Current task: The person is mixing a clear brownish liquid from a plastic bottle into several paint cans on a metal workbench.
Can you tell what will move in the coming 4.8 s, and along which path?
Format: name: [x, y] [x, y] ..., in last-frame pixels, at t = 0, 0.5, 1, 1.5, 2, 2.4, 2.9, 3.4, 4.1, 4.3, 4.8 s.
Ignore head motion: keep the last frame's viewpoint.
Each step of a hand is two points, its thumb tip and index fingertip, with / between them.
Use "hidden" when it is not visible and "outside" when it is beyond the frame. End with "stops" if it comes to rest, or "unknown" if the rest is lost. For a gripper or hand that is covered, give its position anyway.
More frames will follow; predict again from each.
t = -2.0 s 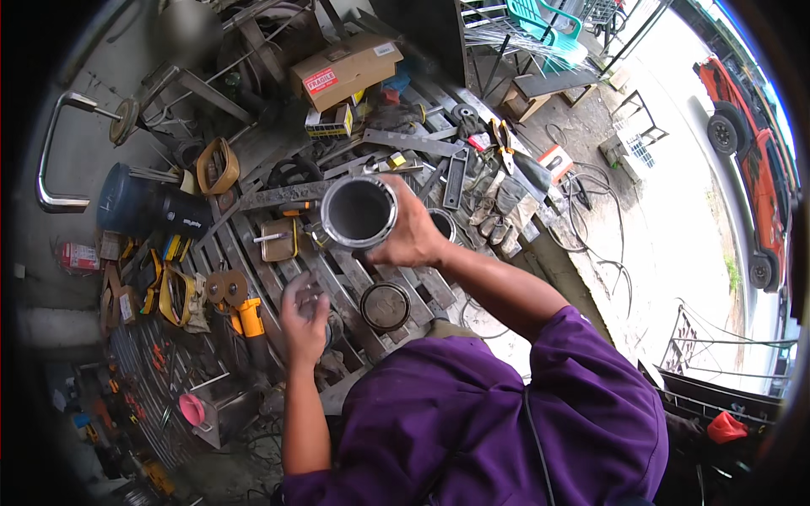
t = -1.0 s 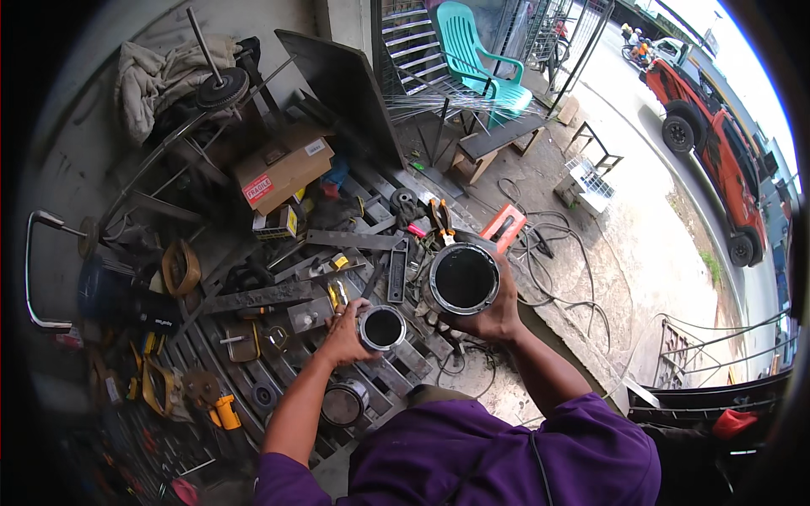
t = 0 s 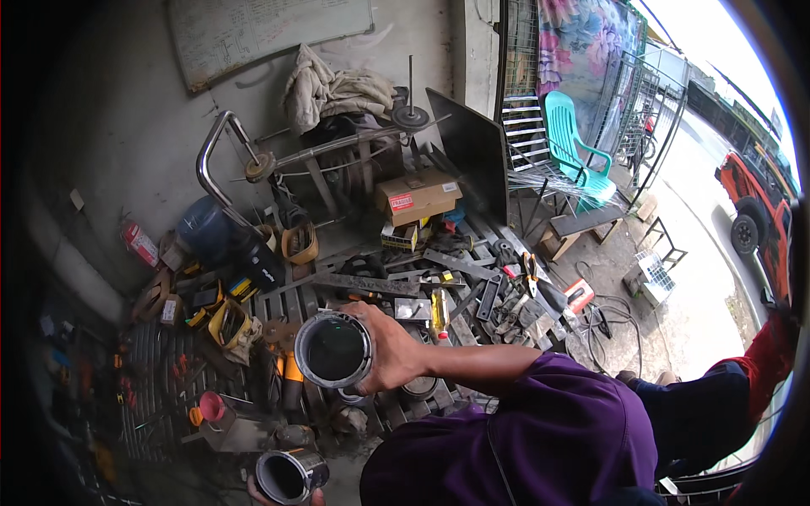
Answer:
larger open ribbed paint can: [335, 350] [331, 355] [265, 372] [287, 438] [323, 392] [348, 372] [354, 379] [337, 376] [320, 372] [318, 374] [321, 379]
smaller open paint can: [289, 476] outside outside outside [238, 501] [247, 452] [267, 436] [274, 433] [280, 430] [282, 431] [290, 431]
left hand: [313, 485]/[248, 473] outside outside outside [321, 501]/[247, 485] [329, 463]/[259, 430] [349, 445]/[278, 403] [358, 436]/[284, 392] [363, 431]/[289, 389] [364, 433]/[293, 389] [370, 429]/[298, 390]
right hand: [359, 382]/[338, 310] [357, 392]/[334, 320] [290, 389]/[253, 365] [314, 458]/[261, 418] [343, 428]/[310, 367] [361, 406]/[335, 337] [370, 397]/[339, 335] [362, 371]/[317, 341] [359, 355]/[292, 342] [360, 356]/[292, 344] [352, 358]/[297, 348]

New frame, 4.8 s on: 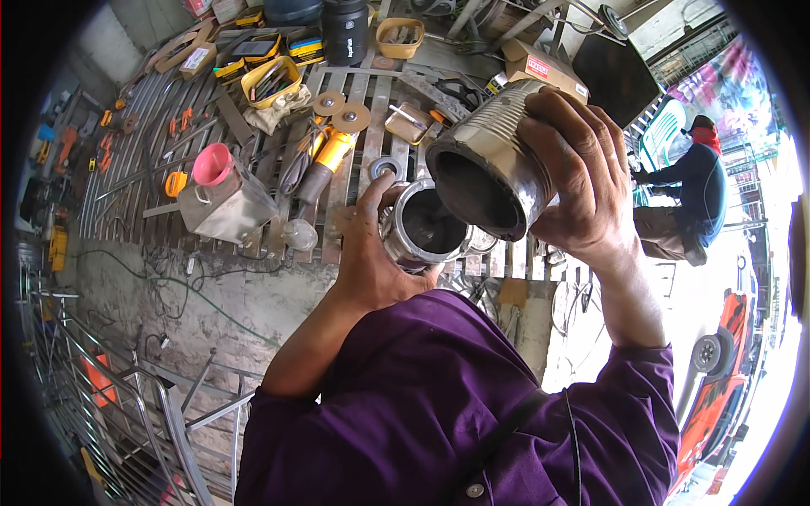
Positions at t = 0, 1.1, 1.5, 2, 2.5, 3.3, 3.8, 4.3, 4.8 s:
larger open ribbed paint can: [491, 171] [543, 163] [559, 176] [521, 132] [495, 179] [477, 199] [477, 205] [483, 205] [466, 199]
smaller open paint can: [428, 224] [450, 220] [482, 208] [469, 152] [452, 165] [443, 174] stops
left hand: [439, 259]/[395, 169] [446, 258]/[414, 171] [471, 246]/[457, 160] [460, 190]/[448, 115] [436, 203]/[442, 135] [425, 204]/[442, 152] [424, 204]/[445, 150] [402, 156]/[417, 123] [353, 198]/[342, 169]
right hand: [529, 170]/[527, 117] [526, 218]/[553, 128] [546, 213]/[582, 145] [510, 163]/[546, 117] [479, 195]/[507, 168] [466, 213]/[485, 185] [461, 222]/[488, 190] [466, 222]/[493, 191] [456, 216]/[479, 183]

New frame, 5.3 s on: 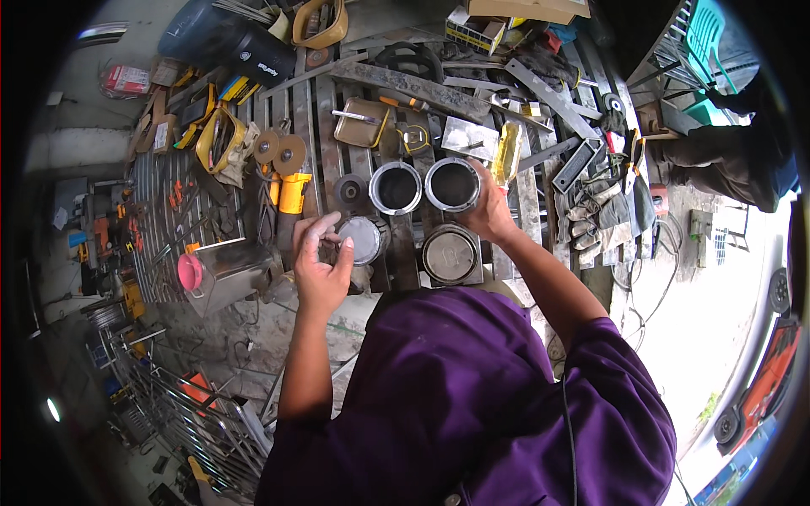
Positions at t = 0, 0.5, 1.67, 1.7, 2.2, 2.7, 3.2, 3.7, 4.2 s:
larger open ribbed paint can: [452, 185] [472, 170] [443, 139] [444, 138] [491, 155] [500, 160] [465, 172] [458, 168] [549, 209]
left hand: [348, 240]/[337, 215] [390, 223]/[397, 178] [382, 200]/[401, 168] [381, 199]/[399, 167] [378, 211]/[392, 198] [368, 202]/[392, 193] [391, 195]/[433, 165] [399, 212]/[419, 180] [388, 215]/[389, 197]
right hand: [448, 211]/[466, 161] [464, 203]/[487, 146] [439, 175]/[474, 117] [440, 174]/[475, 118] [477, 187]/[518, 145] [483, 190]/[529, 151] [467, 195]/[497, 150] [464, 188]/[488, 150] [515, 224]/[570, 204]

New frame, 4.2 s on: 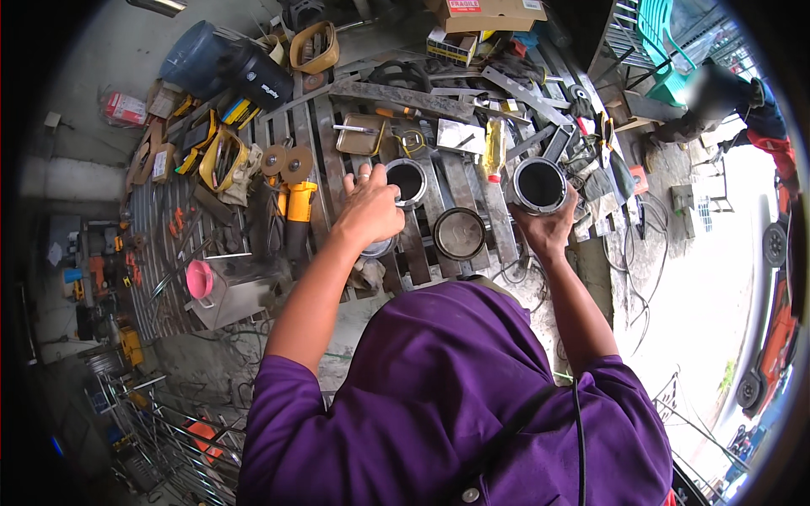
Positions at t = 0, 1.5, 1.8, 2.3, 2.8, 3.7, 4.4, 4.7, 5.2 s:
larger open ribbed paint can: [538, 186] [509, 202] stops
small can with light grey top: [375, 244] [375, 244] [375, 244] [375, 244] [375, 244] [370, 235] [375, 234] [448, 203] [504, 187]
left hand: [394, 212]/[392, 197] [337, 278]/[338, 263] [373, 272]/[361, 260] [368, 274]/[362, 269] [364, 273]/[351, 267] [388, 249]/[334, 217] [394, 249]/[341, 215] [440, 226]/[419, 155] [467, 192]/[520, 149]
right hand: [511, 203]/[556, 178] [553, 206]/[581, 176] [543, 215]/[573, 186] [549, 277]/[580, 256] [520, 251]/[550, 224] [447, 220]/[446, 185] [560, 212]/[581, 185] [564, 224]/[587, 199] [570, 234]/[594, 213]

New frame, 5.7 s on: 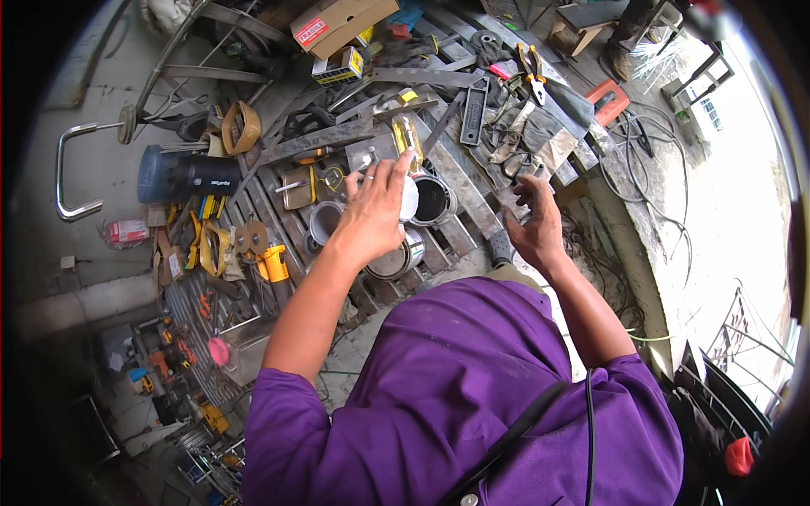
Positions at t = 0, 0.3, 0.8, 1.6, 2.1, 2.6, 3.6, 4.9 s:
larger open ribbed paint can: [430, 201] [430, 201] [426, 187] [361, 199] [335, 200] [309, 206] [288, 207] [311, 191]
small can with light grey top: [402, 199] [382, 193] [286, 274] [296, 279] [301, 282] [304, 284] [302, 284] [281, 274]
left hand: [391, 220]/[406, 147] [390, 225]/[343, 153] [307, 294]/[240, 272] unknown
right hand: [507, 209]/[519, 176] [469, 228]/[479, 180] [433, 210]/[435, 153] [381, 222]/[365, 161] [374, 194]/[332, 163] [330, 185]/[301, 172] [318, 189]/[281, 188] [339, 214]/[322, 152]

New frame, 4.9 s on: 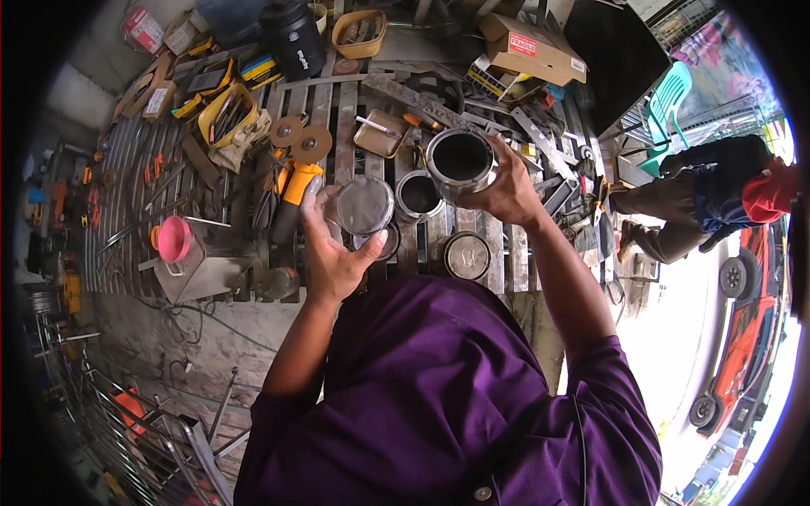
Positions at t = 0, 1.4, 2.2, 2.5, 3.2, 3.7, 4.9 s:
larger open ribbed paint can: [459, 161] [518, 210] [501, 204] [488, 190] [481, 164] [525, 190] [508, 241]
small can with light grey top: [363, 206] [367, 222] [392, 243] [392, 243] [392, 243] [392, 243] [373, 242]
left hand: [386, 235]/[320, 178] [378, 248]/[326, 193] [406, 255]/[400, 199] [415, 228]/[452, 176] [401, 218]/[418, 192] [383, 208]/[400, 205] [330, 253]/[312, 210]
right hand: [457, 197]/[476, 137] [498, 234]/[525, 198] [485, 229]/[514, 182] [480, 209]/[508, 160] [481, 183]/[502, 144] [513, 206]/[543, 178] [397, 262]/[373, 212]

